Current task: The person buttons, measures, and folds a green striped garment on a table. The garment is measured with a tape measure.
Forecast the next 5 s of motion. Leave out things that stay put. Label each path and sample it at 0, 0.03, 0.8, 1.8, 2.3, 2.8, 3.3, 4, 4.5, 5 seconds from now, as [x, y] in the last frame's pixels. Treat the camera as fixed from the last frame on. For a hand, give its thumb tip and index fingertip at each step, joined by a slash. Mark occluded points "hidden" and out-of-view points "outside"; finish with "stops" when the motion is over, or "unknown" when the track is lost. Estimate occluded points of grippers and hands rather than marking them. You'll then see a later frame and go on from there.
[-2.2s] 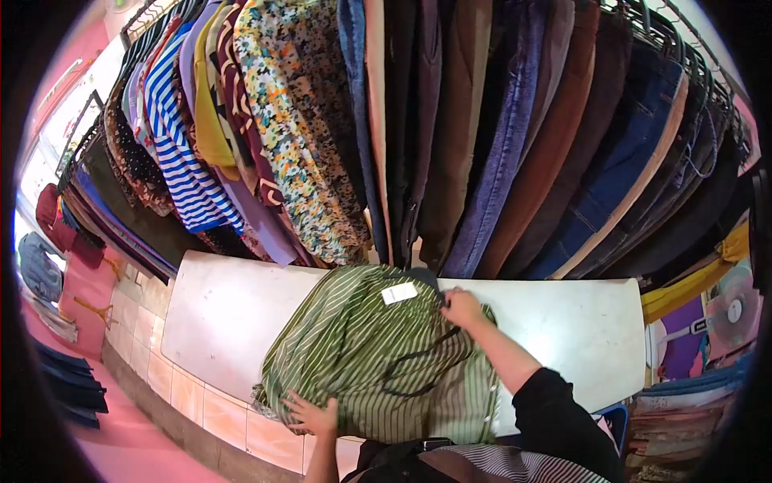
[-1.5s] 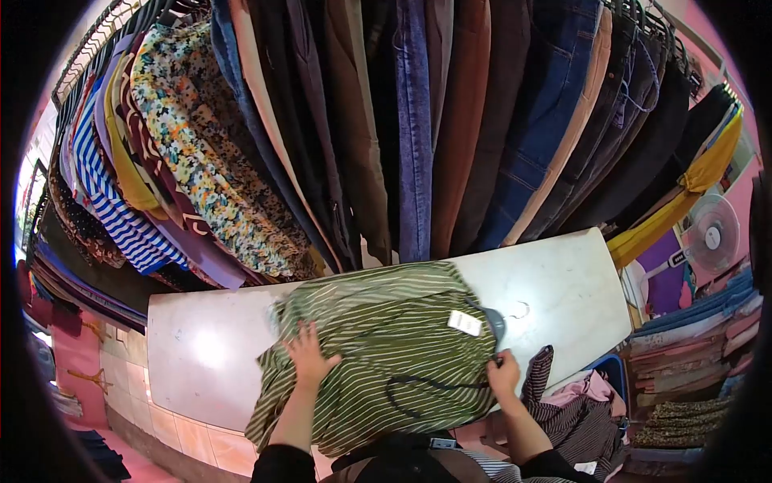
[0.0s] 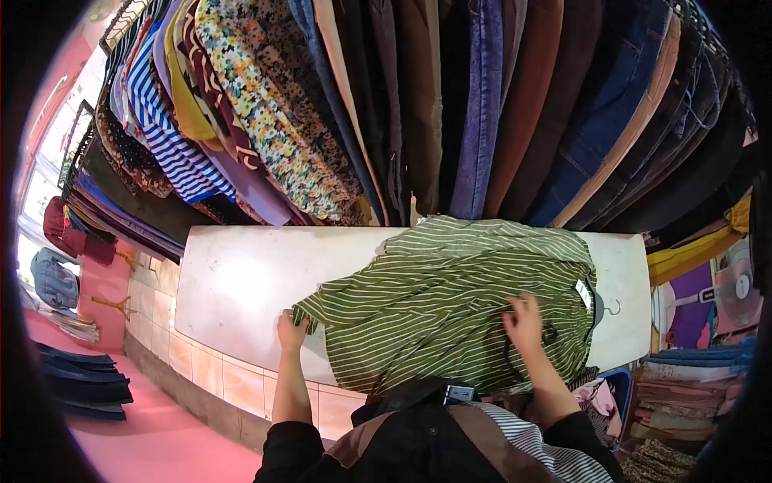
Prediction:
green striped garment on a hanger: [458, 308] [458, 308] [451, 305] [454, 301] [447, 302] [451, 299] [445, 307] [451, 313] [441, 315] [438, 310]
black and pink tape measure with strap: [513, 318] [500, 319] [474, 321] [478, 315] [478, 317] [477, 314] [478, 312] [467, 314] [463, 311] [466, 300]
left hand: [306, 323]/[294, 312] [304, 321]/[294, 311] [278, 332]/[277, 321] [411, 366]/[405, 354] [410, 354]/[406, 352] [384, 399]/[385, 391] [272, 357]/[266, 353] [295, 270]/[293, 260] [299, 312]/[292, 285] [301, 295]/[289, 261]
right hand: [507, 318]/[512, 298] [496, 321]/[499, 300] [465, 324]/[465, 299] [470, 319]/[472, 312] [470, 320]/[472, 315] [472, 315]/[473, 311] [474, 313]/[475, 308] [464, 312]/[469, 295] [461, 307]/[466, 289] [463, 296]/[474, 280]

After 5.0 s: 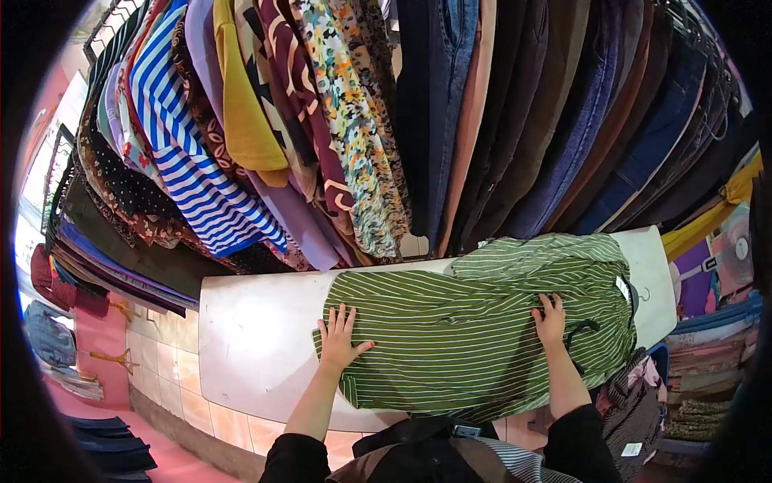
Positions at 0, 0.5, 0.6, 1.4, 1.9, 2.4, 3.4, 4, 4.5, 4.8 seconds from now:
black and pink tape measure with strap: [540, 315] [573, 365] [575, 367] [641, 392] [501, 387] [407, 391] [642, 320] [636, 317] [648, 282] [640, 279]
left hand: [373, 345]/[352, 310] [340, 387]/[302, 350] [337, 360]/[313, 334] [338, 332]/[321, 310] [389, 357]/[386, 343] [397, 391]/[399, 394] [305, 364]/[304, 365] [303, 363]/[300, 366] [307, 303]/[306, 304] [308, 306]/[309, 309]
right hand: [537, 312]/[545, 295] [560, 369]/[582, 348] [561, 372]/[584, 351] [637, 395]/[649, 387] [493, 400]/[495, 384] [411, 398]/[411, 388] [630, 319]/[645, 315] [626, 319]/[640, 315] [639, 287]/[648, 283] [628, 282]/[640, 278]

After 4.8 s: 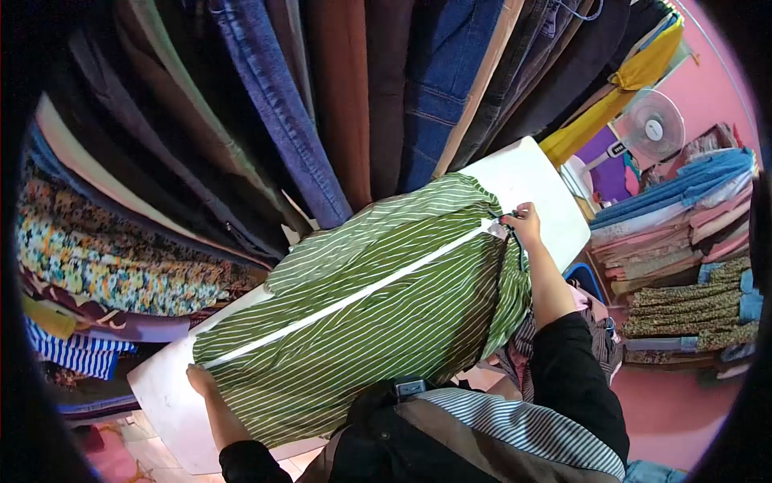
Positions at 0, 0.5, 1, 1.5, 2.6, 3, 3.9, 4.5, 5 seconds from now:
green striped garment on a hanger: [380, 308] [380, 308] [380, 308] [379, 295] [333, 338] [350, 399] [352, 423] [350, 431] [333, 462]
black and pink tape measure with strap: [514, 216] [508, 218] [430, 297] [678, 202] [556, 251] stops
left hand: [196, 366]/[198, 368] [194, 367]/[195, 369] [337, 335]/[334, 329] [310, 294]/[295, 277] [296, 454]/[277, 452] outside outside outside outside
right hand: [502, 219]/[518, 209] [495, 223]/[511, 211] [431, 308]/[438, 287] [670, 202]/[681, 201] [461, 311]/[467, 302] [425, 472]/[427, 477] outside outside outside

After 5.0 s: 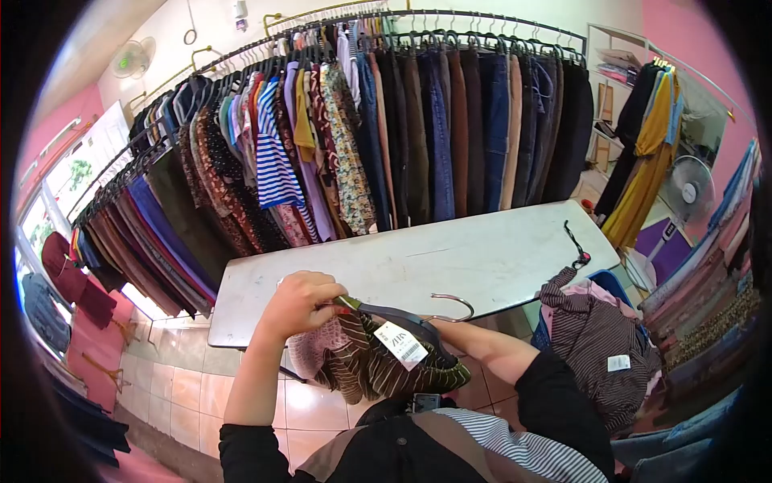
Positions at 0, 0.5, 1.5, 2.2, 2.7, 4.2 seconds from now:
green striped garment on a hanger: [372, 356] [360, 357] [393, 326] [420, 260] [421, 267] [416, 256]
left hand: [337, 309]/[340, 296] [290, 326]/[289, 313] [313, 309]/[306, 302] [385, 231]/[379, 225] [392, 241]/[384, 240] [404, 243]/[404, 245]
right hand: [389, 345]/[365, 319] [402, 322]/[394, 313] [462, 296]/[468, 281] [470, 229]/[473, 212] [446, 237]/[446, 231] [418, 257]/[419, 256]

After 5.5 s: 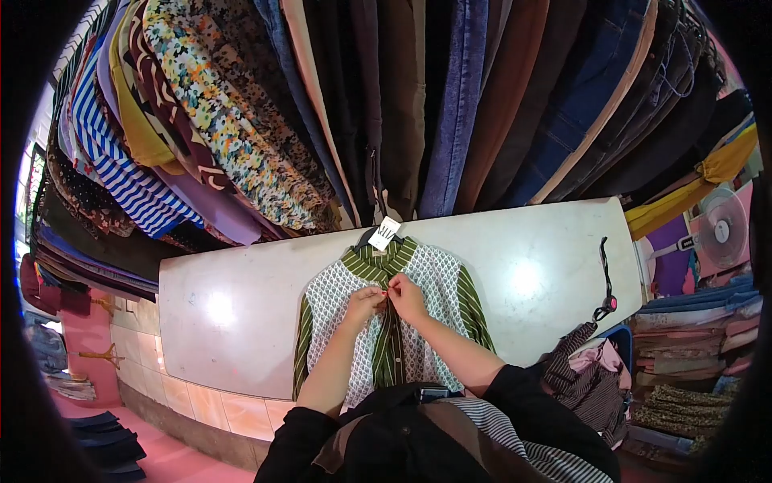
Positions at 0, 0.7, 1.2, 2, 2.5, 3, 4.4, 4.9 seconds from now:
left hand: [382, 293]/[384, 293] [349, 294]/[335, 271] [386, 298]/[378, 285] [380, 298]/[376, 291] [383, 296]/[381, 292] [384, 294]/[383, 291] [391, 334]/[390, 330] [392, 329]/[391, 328]
right hand: [389, 288]/[392, 282] [448, 277]/[449, 254] [395, 291]/[393, 282] [390, 293]/[389, 288] [388, 288]/[390, 287] [392, 287]/[394, 283] [396, 327]/[398, 324] [398, 324]/[402, 320]

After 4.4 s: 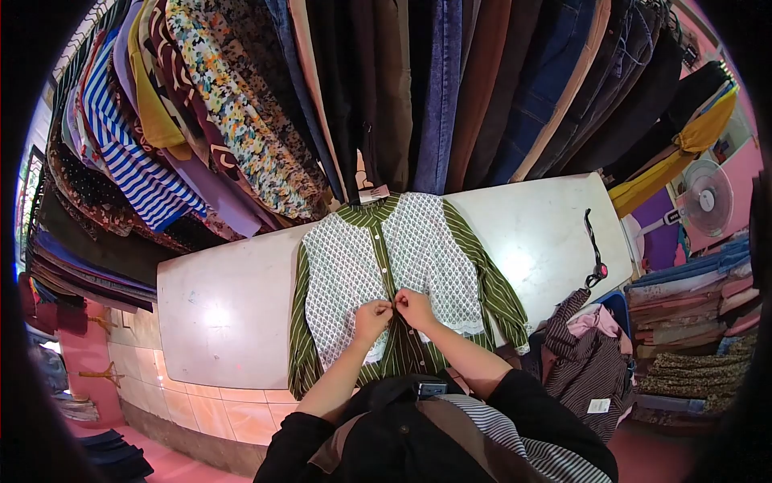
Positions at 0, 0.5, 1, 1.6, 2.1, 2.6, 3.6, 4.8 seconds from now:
green striped garment on a hanger: [392, 290] [393, 291] [394, 295] [392, 298] [396, 298] [395, 298] [398, 303] [399, 307]
left hand: [392, 311]/[390, 308] [392, 307]/[391, 306] [399, 339]/[387, 332] [394, 341]/[390, 339] [398, 344]/[394, 338] [399, 339]/[398, 338] [405, 378]/[398, 372] [410, 375]/[409, 372]
right hand: [396, 303]/[398, 300] [398, 300]/[401, 296] [410, 325]/[409, 316] [402, 338]/[402, 334] [403, 337]/[403, 335] [404, 333]/[407, 330] [417, 372]/[415, 369] [413, 368]/[415, 366]

